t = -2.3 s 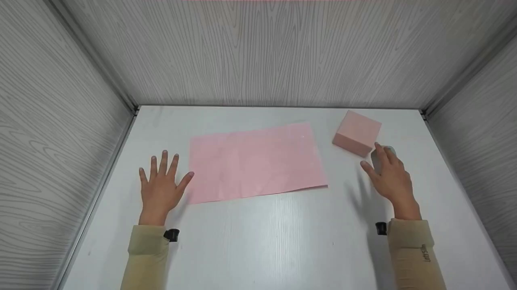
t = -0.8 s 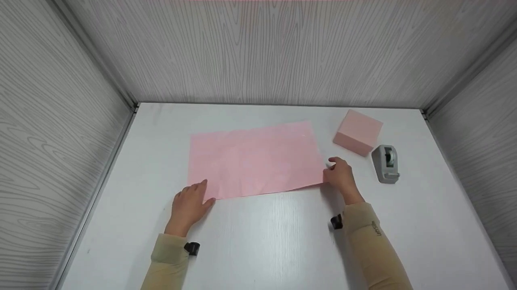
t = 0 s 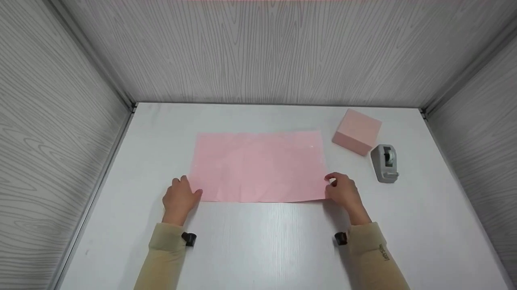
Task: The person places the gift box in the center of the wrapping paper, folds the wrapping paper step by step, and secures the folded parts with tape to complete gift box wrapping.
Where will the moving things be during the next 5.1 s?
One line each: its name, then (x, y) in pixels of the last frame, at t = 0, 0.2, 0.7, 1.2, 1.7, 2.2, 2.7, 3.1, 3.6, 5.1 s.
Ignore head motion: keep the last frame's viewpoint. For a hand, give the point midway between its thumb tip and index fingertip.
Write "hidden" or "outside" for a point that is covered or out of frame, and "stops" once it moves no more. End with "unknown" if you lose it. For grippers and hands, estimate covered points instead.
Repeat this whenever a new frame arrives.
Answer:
pink wrapping paper sheet: (259, 168) (260, 167) (259, 167) (259, 169) (267, 177) (281, 188) (281, 190) (281, 190) (280, 193) (279, 201)
left hand: (189, 181) (190, 180) (191, 179) (185, 174) (194, 183) (208, 194) (211, 198) (226, 189) (227, 193) (220, 170)
right hand: (324, 178) (323, 179) (322, 180) (324, 181) (335, 191) (349, 207) (347, 194) (326, 184) (324, 188) (361, 141)

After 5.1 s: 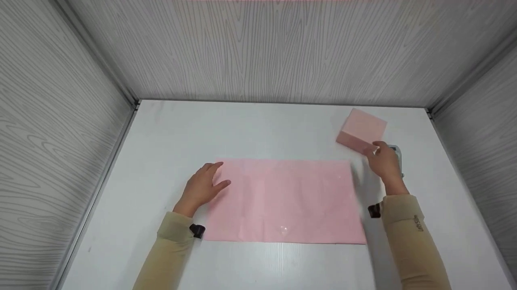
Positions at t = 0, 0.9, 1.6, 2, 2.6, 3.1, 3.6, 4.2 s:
pink square gift box: (361, 131) (358, 131) (341, 130) (320, 130) (296, 135) (290, 136) (287, 132) (284, 154)
left hand: (223, 169) (250, 156) (265, 154) (269, 155) (270, 147) (273, 143) (263, 134) (261, 155)
right hand: (366, 141) (365, 137) (348, 135) (333, 133) (311, 134) (305, 134) (302, 134) (299, 158)

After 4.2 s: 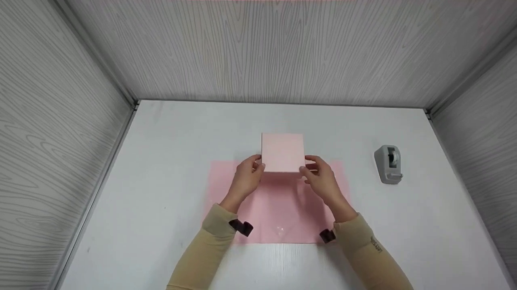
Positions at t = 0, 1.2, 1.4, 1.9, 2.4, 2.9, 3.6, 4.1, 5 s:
pink wrapping paper sheet: (279, 201) (279, 201) (279, 201) (279, 200) (278, 192) (277, 186) stops
pink square gift box: (283, 154) (279, 181) (279, 181) (279, 181) (279, 172) (278, 166) (278, 166) (279, 166) (280, 173)
left hand: (261, 155) (252, 182) (241, 185) (232, 193) (232, 184) (232, 178) (251, 166) (257, 169) (258, 177)
right hand: (298, 158) (300, 183) (310, 185) (319, 194) (317, 185) (316, 180) (299, 167) (295, 167) (296, 175)

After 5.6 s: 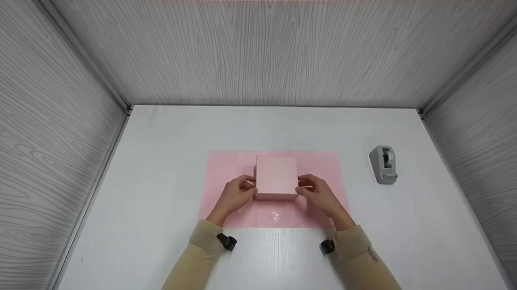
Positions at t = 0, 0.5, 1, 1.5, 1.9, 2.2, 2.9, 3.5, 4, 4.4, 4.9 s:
pink wrapping paper sheet: (274, 188) (274, 188) (274, 188) (274, 188) (274, 188) (274, 188) (274, 188) (274, 188) (273, 187) (268, 188) (263, 188)
left hand: (254, 181) (254, 182) (254, 182) (247, 185) (231, 197) (231, 197) (231, 197) (231, 198) (231, 198) (231, 197) (233, 182)
right hand: (292, 180) (293, 180) (293, 179) (305, 179) (344, 189) (346, 196) (337, 191) (343, 187) (330, 190) (308, 186) (285, 187)

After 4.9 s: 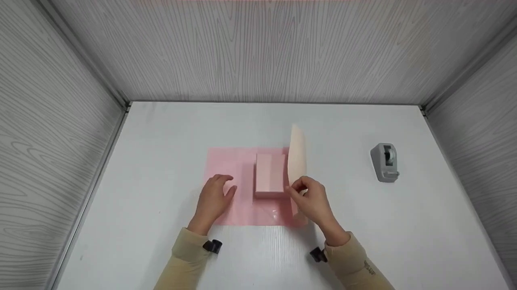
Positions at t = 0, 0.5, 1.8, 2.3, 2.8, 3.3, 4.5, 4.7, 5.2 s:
pink square gift box: (274, 175) (274, 175) (274, 175) (274, 175) (261, 164) (261, 160) (261, 165) stops
left hand: (233, 179) (261, 171) (262, 169) (260, 171) (259, 166) (261, 160) (260, 159) (260, 160) (255, 161)
right hand: (286, 186) (274, 189) (288, 169) (286, 171) (285, 171) (284, 164) stops

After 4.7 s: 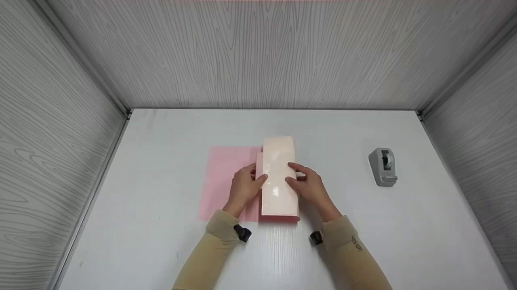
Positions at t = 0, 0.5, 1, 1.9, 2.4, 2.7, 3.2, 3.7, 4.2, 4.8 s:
pink wrapping paper sheet: (264, 183) (264, 183) (261, 183) (260, 183) (260, 183) (260, 183) (261, 182) (263, 181) (270, 180) (275, 178)
left hand: (259, 165) (255, 166) (217, 182) (203, 199) (202, 196) (202, 194) (203, 183) (220, 177) (248, 174) (270, 179)

